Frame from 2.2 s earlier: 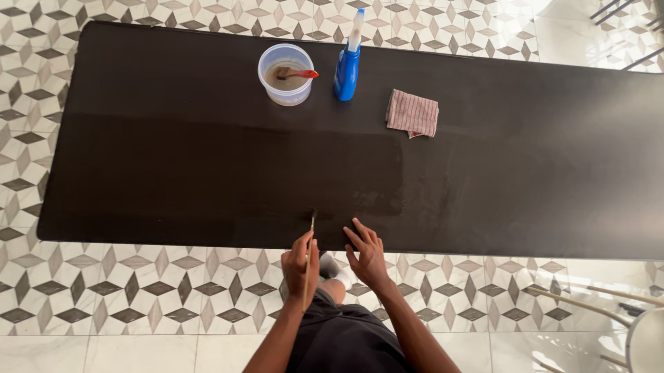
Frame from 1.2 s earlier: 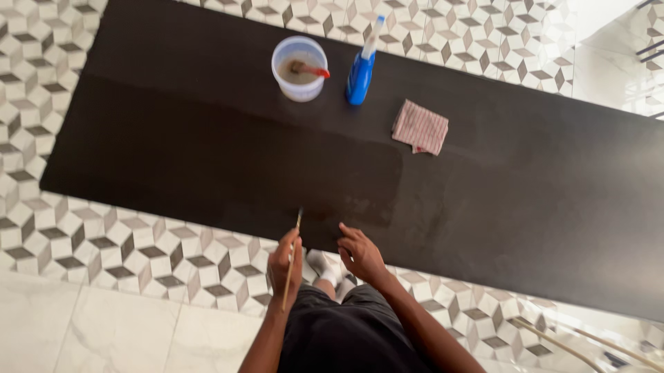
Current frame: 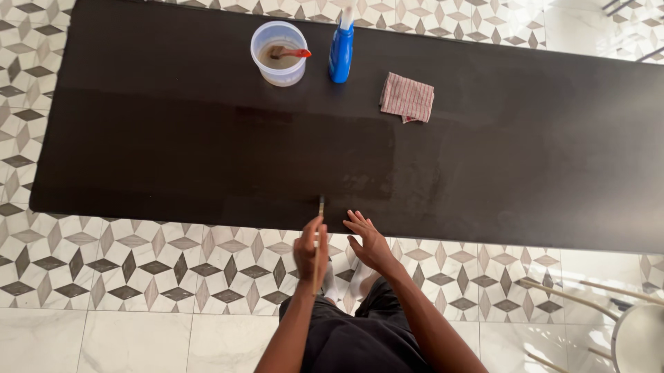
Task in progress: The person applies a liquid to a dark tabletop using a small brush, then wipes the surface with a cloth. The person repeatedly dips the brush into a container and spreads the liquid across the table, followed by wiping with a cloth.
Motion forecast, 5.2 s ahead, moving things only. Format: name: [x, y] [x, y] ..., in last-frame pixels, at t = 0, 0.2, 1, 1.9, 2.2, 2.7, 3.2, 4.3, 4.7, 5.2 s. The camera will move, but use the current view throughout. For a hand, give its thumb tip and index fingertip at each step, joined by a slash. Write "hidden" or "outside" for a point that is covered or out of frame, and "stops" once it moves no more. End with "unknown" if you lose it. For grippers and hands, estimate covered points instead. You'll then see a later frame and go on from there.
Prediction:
thin wooden-handled paintbrush: [319, 245] [324, 248] [338, 250] [347, 250] [346, 251] [352, 254] [365, 255] [378, 255] [381, 254] [348, 236]
left hand: [324, 226]/[320, 218] [331, 230]/[326, 220] [342, 233]/[338, 222] [352, 234]/[348, 223] [350, 233]/[346, 224] [354, 234]/[349, 225] [367, 235]/[365, 228] [380, 236]/[377, 226] [385, 235]/[381, 224] [364, 227]/[364, 218]
right hand: [349, 238]/[344, 221] [349, 238]/[345, 223] [368, 221]/[369, 207] [366, 231]/[367, 214] [368, 230]/[368, 213] [368, 230]/[368, 214] [383, 223]/[390, 206] [394, 224]/[393, 206] [394, 224]/[393, 207] [396, 221]/[399, 201]

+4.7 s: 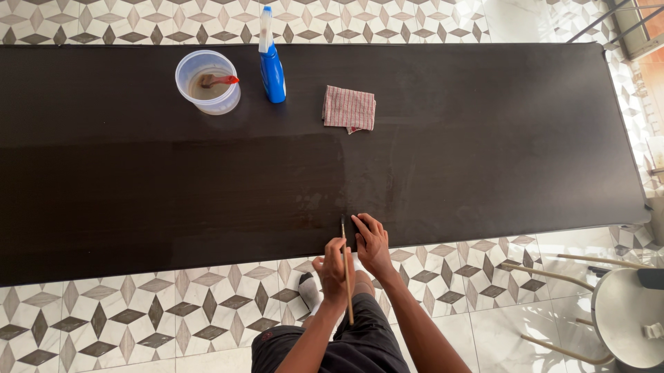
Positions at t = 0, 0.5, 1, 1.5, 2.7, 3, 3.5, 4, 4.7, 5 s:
thin wooden-handled paintbrush: [347, 269] [312, 256] [297, 232] [298, 224] [274, 206] [265, 231] [291, 229] [299, 168] [300, 152] [299, 158]
left hand: [348, 249]/[343, 239] [326, 245]/[326, 235] [316, 235]/[319, 226] [317, 224]/[319, 215] [291, 198]/[290, 188] [278, 217]/[276, 208] [310, 223]/[310, 213] [315, 168]/[315, 159] [315, 147]/[313, 140] [312, 151]/[310, 145]
right hand: [358, 235]/[354, 218] [360, 231]/[360, 211] [358, 228]/[357, 204] stops

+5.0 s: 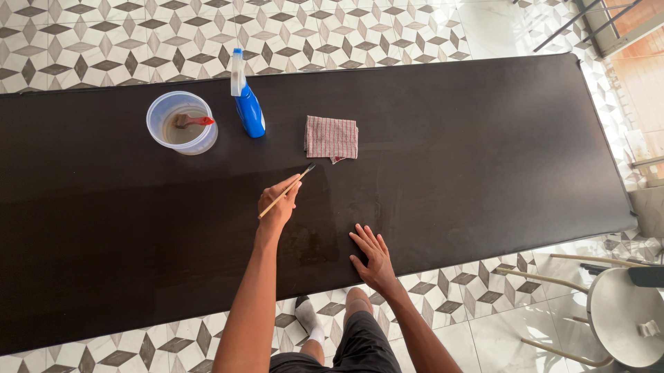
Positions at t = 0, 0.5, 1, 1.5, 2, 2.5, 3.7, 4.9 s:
thin wooden-handled paintbrush: [286, 191] [296, 200] [272, 286] [262, 301] [273, 309] [220, 308] [151, 141] [159, 149]
left hand: [299, 183]/[297, 176] [310, 193]/[308, 184] [284, 270]/[282, 257] [269, 286]/[265, 275] [288, 292]/[289, 280] [235, 281]/[239, 271] [158, 138]/[160, 135] [163, 146]/[164, 144]
right hand: [352, 258]/[351, 233] [353, 259]/[352, 234] [354, 258]/[354, 234] [356, 258]/[357, 234] [349, 250]/[350, 235] [294, 234]/[290, 224] [190, 182]/[187, 156] [189, 179]/[188, 154]

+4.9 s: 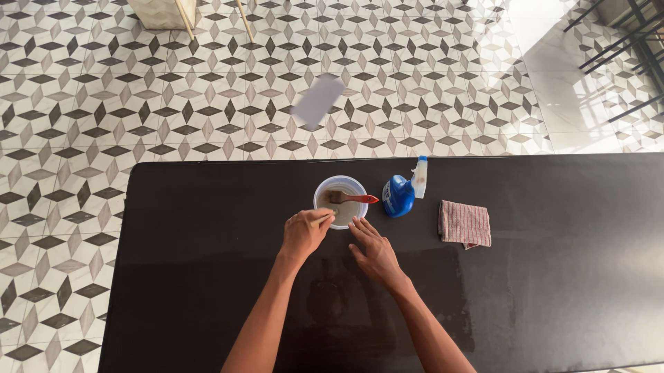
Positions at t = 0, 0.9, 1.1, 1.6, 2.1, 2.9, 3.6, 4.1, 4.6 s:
thin wooden-handled paintbrush: [328, 218] [321, 234] [322, 235] [322, 237] [322, 243] [321, 273] [395, 370] outside outside
left hand: [333, 216]/[331, 213] [332, 228]/[332, 221] [333, 228]/[333, 221] [333, 228]/[331, 221] [331, 231]/[328, 223] [335, 253]/[332, 242] [413, 350]/[407, 332] outside outside
right hand: [352, 248]/[351, 223] [353, 250]/[351, 225] [354, 250]/[352, 226] [354, 251]/[351, 227] [355, 250]/[353, 225] [361, 254]/[359, 232] [475, 322]/[472, 306] [484, 330]/[483, 311] [497, 332]/[489, 311]

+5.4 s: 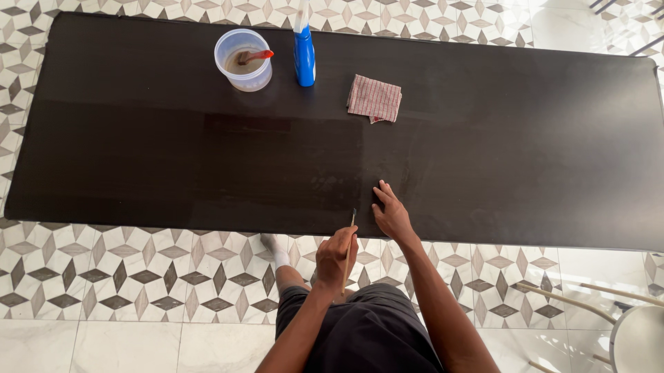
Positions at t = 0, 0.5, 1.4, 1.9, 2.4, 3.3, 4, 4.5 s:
thin wooden-handled paintbrush: [349, 253] [352, 253] [353, 255] [354, 256] [354, 257] [336, 256] [325, 255] [316, 257]
left hand: [354, 236]/[353, 228] [358, 238]/[357, 229] [358, 241]/[357, 232] [359, 243]/[358, 233] [358, 242]/[357, 233] [339, 241]/[337, 233] [329, 240]/[327, 230] [319, 239]/[318, 230]
right hand: [375, 205]/[376, 188] [374, 206]/[376, 189] [374, 207]/[375, 189] [375, 207]/[377, 189] [375, 207]/[376, 189] [375, 207]/[376, 188] [371, 208]/[374, 189] [360, 207]/[360, 193]

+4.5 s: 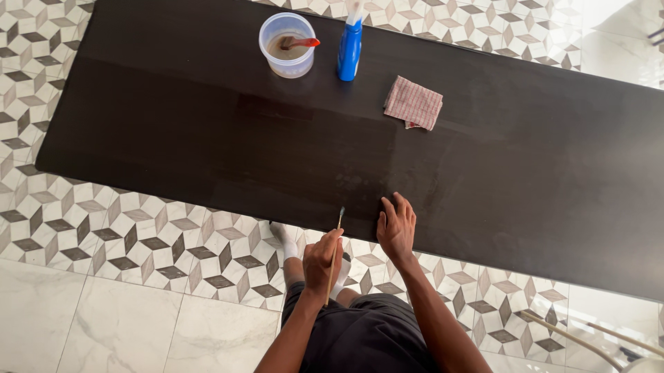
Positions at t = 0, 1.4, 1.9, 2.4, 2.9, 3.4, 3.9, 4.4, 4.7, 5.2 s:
thin wooden-handled paintbrush: [334, 257] [337, 259] [325, 258] [316, 256] [304, 254] [312, 257] [312, 254] [306, 253] [291, 250] [289, 246]
left hand: [340, 240]/[339, 230] [343, 241]/[343, 233] [333, 243]/[332, 233] [325, 239]/[320, 224] [312, 237]/[307, 223] [320, 242]/[315, 228] [320, 239]/[315, 225] [313, 239]/[309, 226] [300, 234]/[296, 222] [296, 231]/[291, 220]
right hand: [382, 213]/[385, 199] [355, 228]/[357, 226] [355, 227]/[357, 225] [355, 228]/[357, 226] [356, 228]/[357, 224] [357, 227]/[358, 224] [357, 227]/[359, 224] [325, 232]/[324, 228] stops

